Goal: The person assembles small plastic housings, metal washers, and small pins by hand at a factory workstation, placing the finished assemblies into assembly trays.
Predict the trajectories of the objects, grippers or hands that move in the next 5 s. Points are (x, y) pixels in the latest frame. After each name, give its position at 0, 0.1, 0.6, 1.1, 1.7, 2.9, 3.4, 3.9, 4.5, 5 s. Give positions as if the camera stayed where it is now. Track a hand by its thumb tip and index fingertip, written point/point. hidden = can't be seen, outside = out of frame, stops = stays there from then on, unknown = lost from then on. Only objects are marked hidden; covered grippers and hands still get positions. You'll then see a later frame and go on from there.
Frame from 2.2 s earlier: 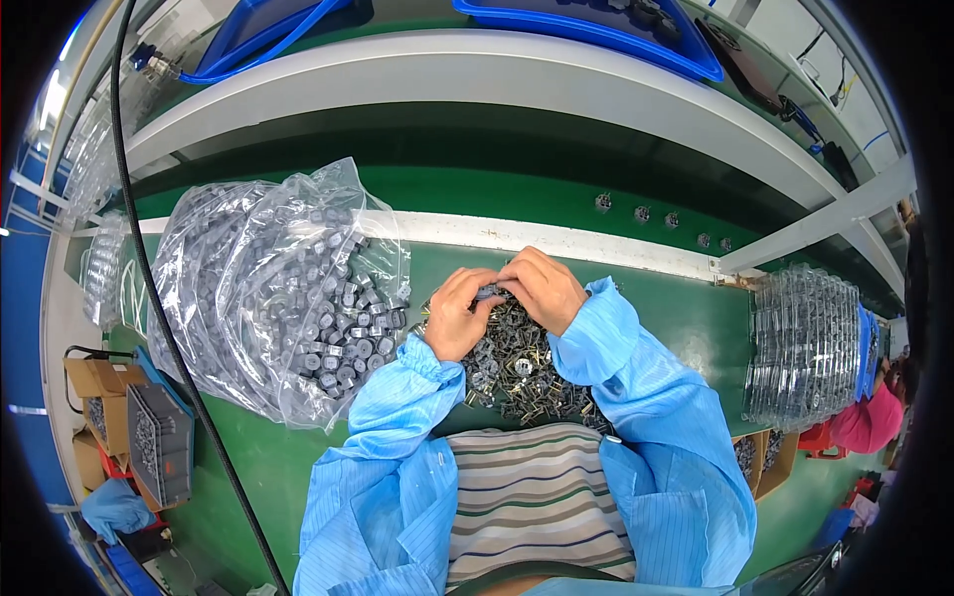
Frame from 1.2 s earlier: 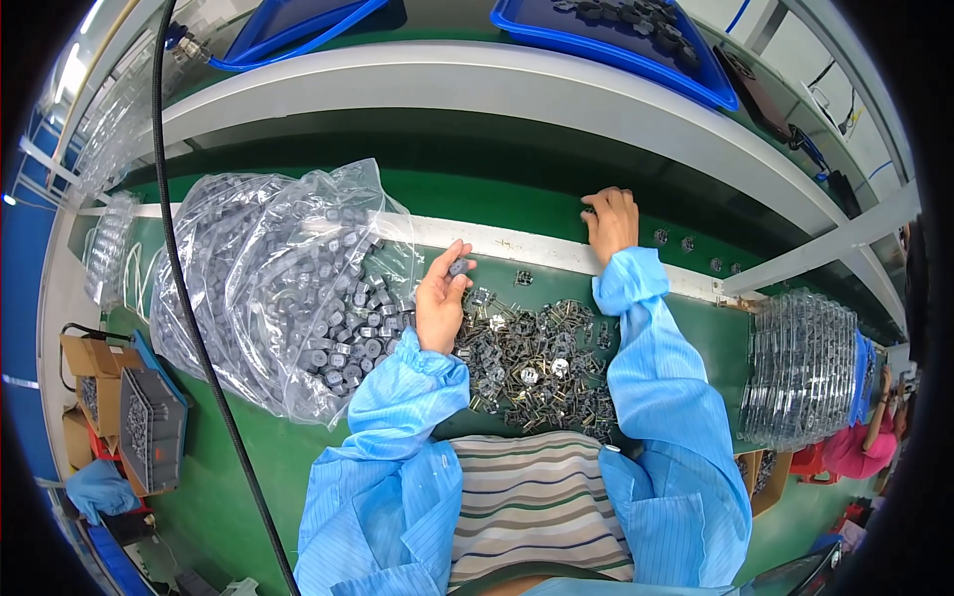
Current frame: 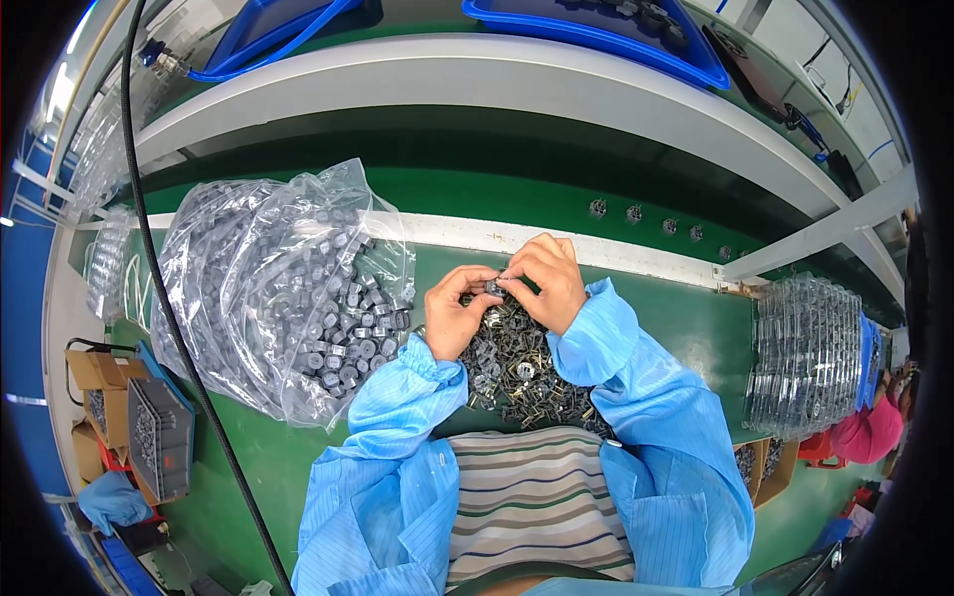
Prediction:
grey round plastic housing: (493, 288) (493, 288) (524, 242) (626, 221) stops
grey round plastic housing: hidden hidden hidden hidden (414, 273) (479, 290) (481, 288) (485, 284) (603, 221) (603, 221)
grey round plastic housing: hidden hidden hidden hidden (433, 289) hidden hidden hidden (447, 273) (459, 268)
left hand: (493, 297)/(493, 276) (493, 297)/(492, 276) (467, 279)/(457, 259) (378, 286)/(375, 271) (413, 259)/(424, 244) (488, 299)/(497, 277) (485, 296)/(493, 278) (489, 295)/(488, 278) (467, 279)/(461, 260) (460, 267)/(467, 248)
right hand: (505, 284)/(513, 278) (506, 286)/(512, 282) (547, 243)/(541, 233) (533, 244)/(538, 234) (509, 277)/(515, 271) (499, 289)/(504, 282) (498, 291)/(505, 283) (498, 284)/(497, 274) (601, 234)/(605, 219) (552, 305)/(534, 280)

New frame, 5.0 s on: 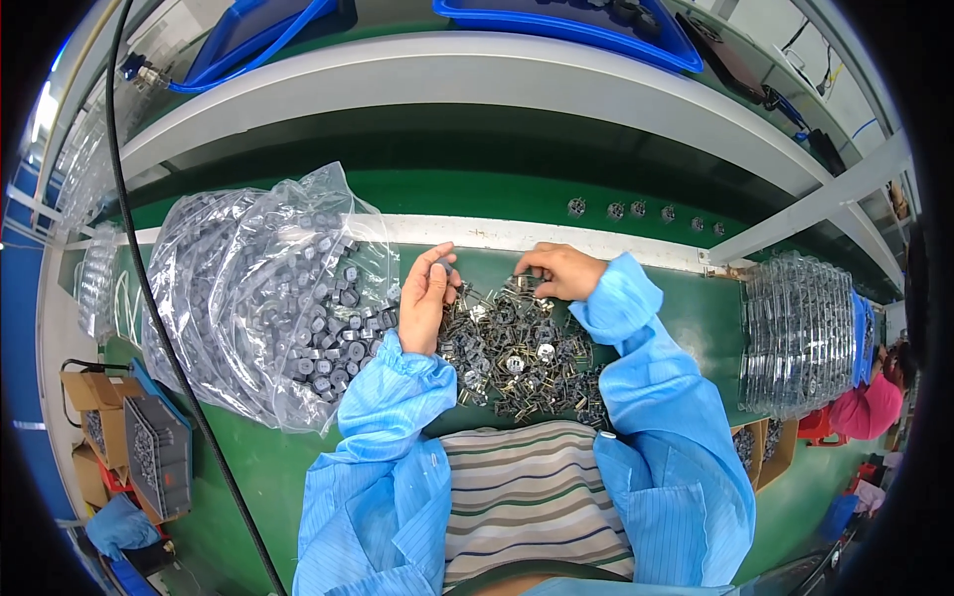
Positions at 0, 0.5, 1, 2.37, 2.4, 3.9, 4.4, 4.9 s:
grey round plastic housing: (443, 265) (457, 261) (466, 266) (517, 216) (530, 208) (579, 204) stops
grey round plastic housing: hidden hidden hidden hidden hidden (406, 252) (475, 284) (475, 285)
left hand: (444, 264)/(450, 246) (459, 280)/(449, 248) (469, 288)/(463, 256) (436, 279)/(417, 252) (413, 276)/(388, 252) (408, 259)/(410, 240) (486, 298)/(476, 272) (483, 301)/(480, 276)
right hand: (538, 298)/(519, 274) (518, 282)/(517, 267) (532, 273)/(530, 265) (529, 228)/(527, 219) (542, 214)/(542, 207) (514, 264)/(520, 257) (489, 278)/(497, 270) (491, 288)/(498, 278)

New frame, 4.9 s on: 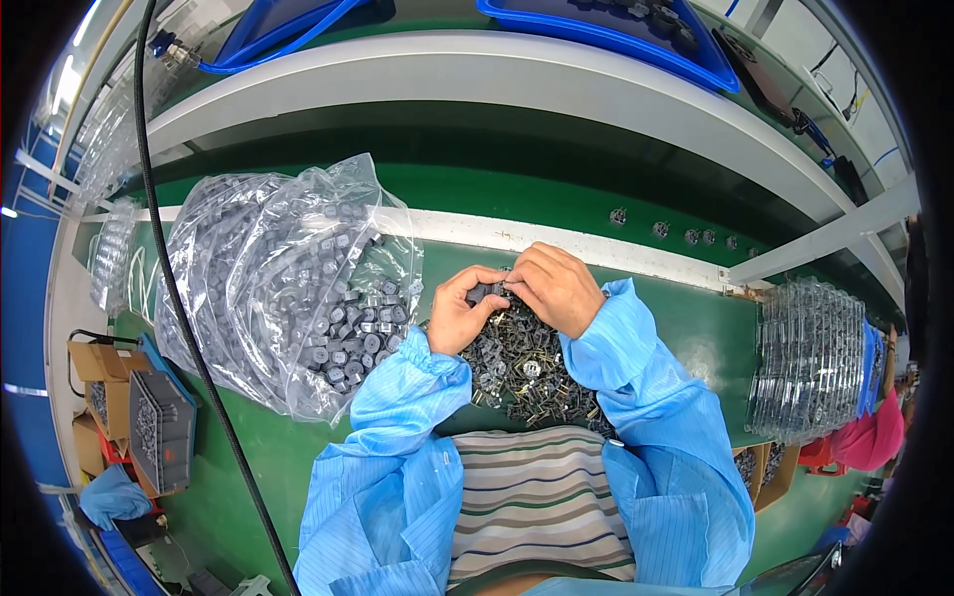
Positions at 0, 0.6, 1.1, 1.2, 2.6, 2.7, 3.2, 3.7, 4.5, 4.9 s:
grey round plastic housing: (499, 288) (501, 289) (503, 292) (503, 292) (622, 213) stops
grey round plastic housing: (481, 291) (482, 292) (482, 294) (483, 294) (476, 281) (478, 285) (468, 273) (465, 277) (509, 296) (513, 297)
grey round plastic housing: (471, 298) (472, 298) (470, 300) (471, 300) (468, 273) (470, 276) hidden hidden hidden hidden
left hand: (505, 303)/(503, 279) (504, 302)/(505, 277) (502, 304)/(506, 280) (502, 305)/(506, 280) (450, 261)/(475, 251) (455, 263)/(480, 253) (475, 276)/(477, 256) (476, 274)/(481, 271) (515, 308)/(517, 282) (514, 310)/(520, 284)
right hand: (515, 291)/(522, 282) (517, 292)/(525, 283) (514, 289)/(522, 283) (516, 287)/(524, 282) (623, 241)/(626, 225) (641, 271)/(640, 254) (598, 306)/(599, 296) (553, 267)/(559, 264) (523, 288)/(522, 282) (524, 293)/(527, 286)

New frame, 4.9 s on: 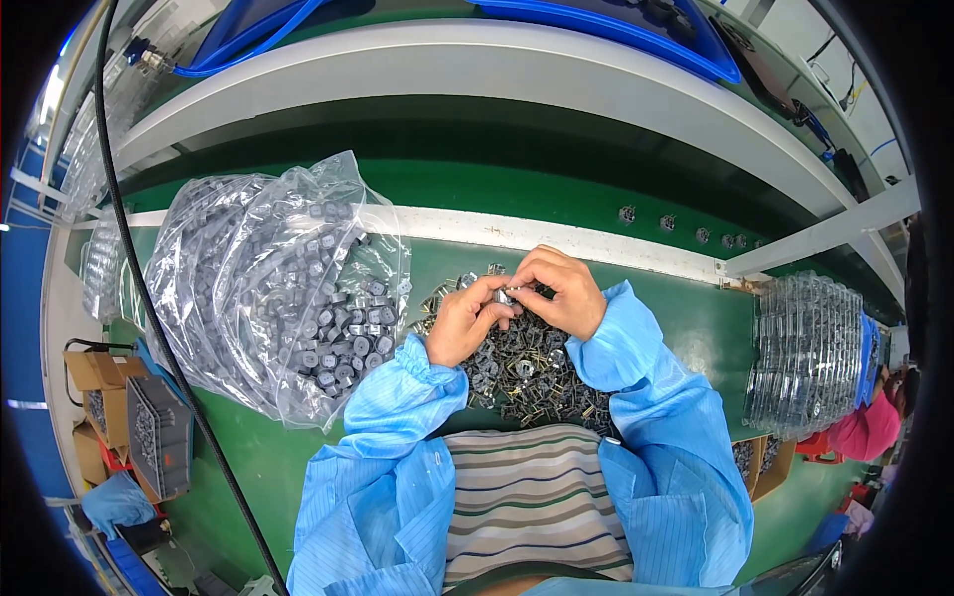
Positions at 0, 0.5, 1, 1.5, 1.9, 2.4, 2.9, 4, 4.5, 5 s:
grey round plastic housing: (504, 295) (569, 202) (624, 216) stops
grey round plastic housing: hidden (469, 292) (479, 271) (484, 286) (490, 306) (494, 290) (551, 329) (544, 308) (524, 339) (538, 322)
left hand: (506, 307)/(511, 281) (489, 288)/(472, 265) (469, 292)/(463, 263) (453, 264)/(456, 244) (472, 269)/(474, 247) (482, 276)/(484, 250) (499, 291)/(492, 259) (485, 287)/(485, 255) (496, 288)/(495, 263) (496, 292)/(494, 260)
right hand: (516, 291)/(518, 284) (570, 205)/(568, 199) (634, 392)/(622, 322) (602, 359)/(578, 299) (565, 273)/(553, 267) (546, 271)/(546, 268) (551, 248)/(548, 247) (544, 261)/(546, 254) stops

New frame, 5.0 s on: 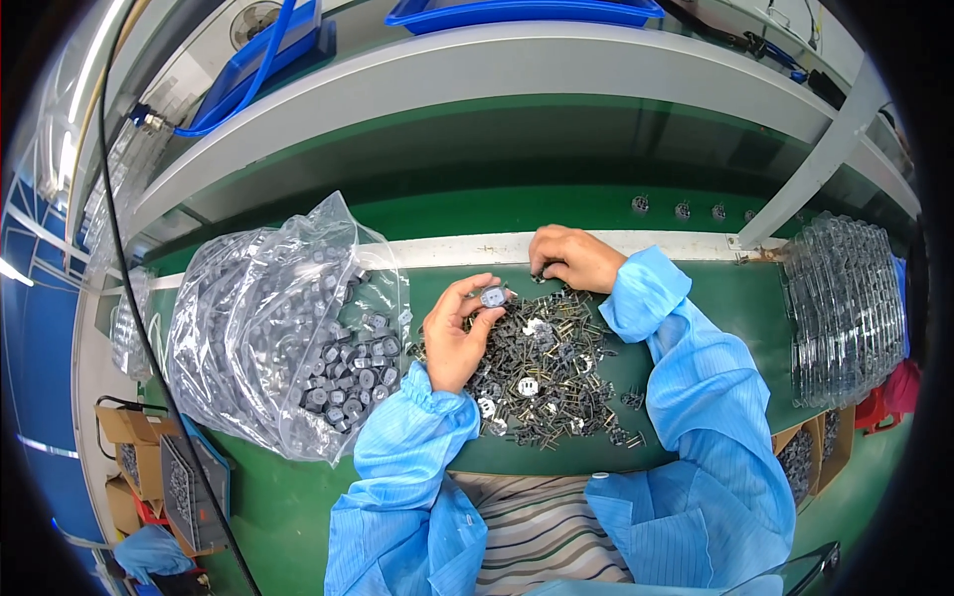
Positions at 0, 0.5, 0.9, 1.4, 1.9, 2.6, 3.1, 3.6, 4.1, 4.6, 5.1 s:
grey round plastic housing: (492, 297) (493, 302) (479, 312) (587, 208) (641, 215) stops
grey round plastic housing: hidden hidden hidden hidden hidden (445, 288) (461, 295) (484, 305) (479, 307) (507, 250) (570, 216)
grey round plastic housing: hidden hidden hidden hidden hidden hidden (446, 302) (463, 313) (461, 316) (439, 311) (432, 287)
metal washer with pins: (538, 276) (509, 289) (499, 305) hidden hidden hidden hidden hidden hidden hidden hidden
metal washer with pins: hidden hidden hidden hidden hidden (522, 279) (522, 273) (491, 296) (491, 304) hidden hidden
left hand: (495, 310)/(488, 276) (498, 317)/(493, 286) (502, 320)/(492, 289) (392, 312)/(371, 297) (390, 309)/(388, 295) (433, 284)/(443, 271) (476, 304)/(467, 285) (502, 322)/(481, 299) (502, 323)/(484, 299) (471, 303)/(455, 292) (451, 291)/(448, 267)
right hand: (544, 276)/(540, 265) (520, 284)/(523, 277) (507, 299)/(516, 289) (595, 197)/(595, 191) (502, 302)/(493, 291) (529, 266)/(533, 260) (529, 270)/(530, 263) (503, 298)/(506, 289) (500, 306)/(507, 295) (529, 250)/(526, 239) (500, 246)/(505, 239)

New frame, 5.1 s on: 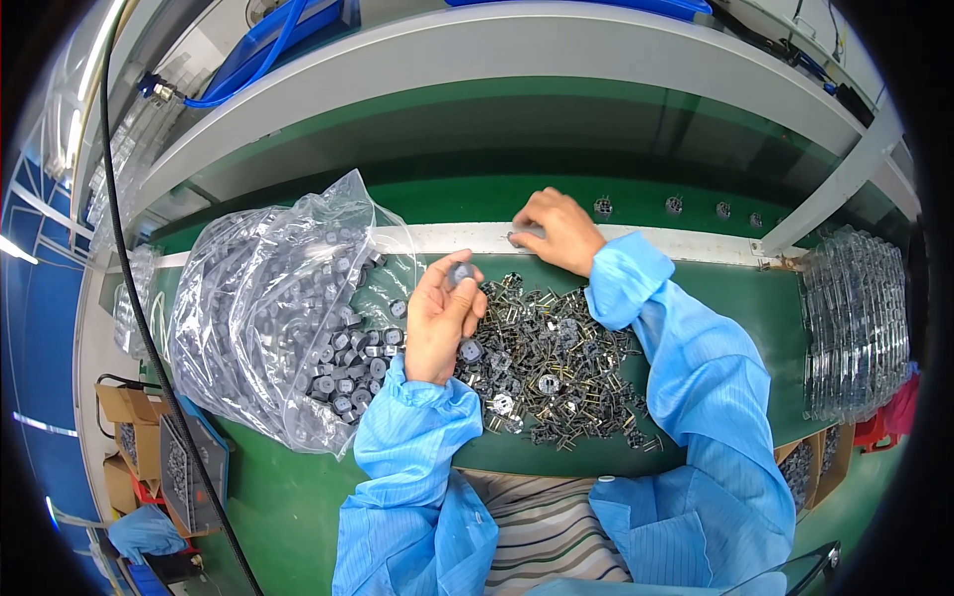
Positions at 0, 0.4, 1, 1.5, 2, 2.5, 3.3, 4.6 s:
grey round plastic housing: (462, 274) (497, 288) (517, 305) (528, 279) (597, 207) stops
grey round plastic housing: hidden hidden hidden hidden (455, 317) (512, 278) (471, 271) (476, 271)
grey round plastic housing: hidden hidden hidden hidden (430, 311) (484, 286) (450, 287) (456, 290)
metal washer with pins: hidden (549, 268) (514, 299) hidden hidden hidden hidden hidden
left hand: (474, 280)/(470, 254) (513, 301)/(501, 269) (519, 322)/(517, 289) (509, 302)/(497, 289) (395, 270)/(408, 270) (494, 287)/(493, 267) (476, 279)/(468, 249) (482, 280)/(473, 252)
right hand: (523, 236)/(529, 229) (560, 277)/(560, 267) (524, 299)/(532, 289) (533, 265)/(526, 253) (533, 265)/(527, 238) (525, 288)/(522, 273) (522, 286)/(515, 272) (524, 272)/(522, 275)

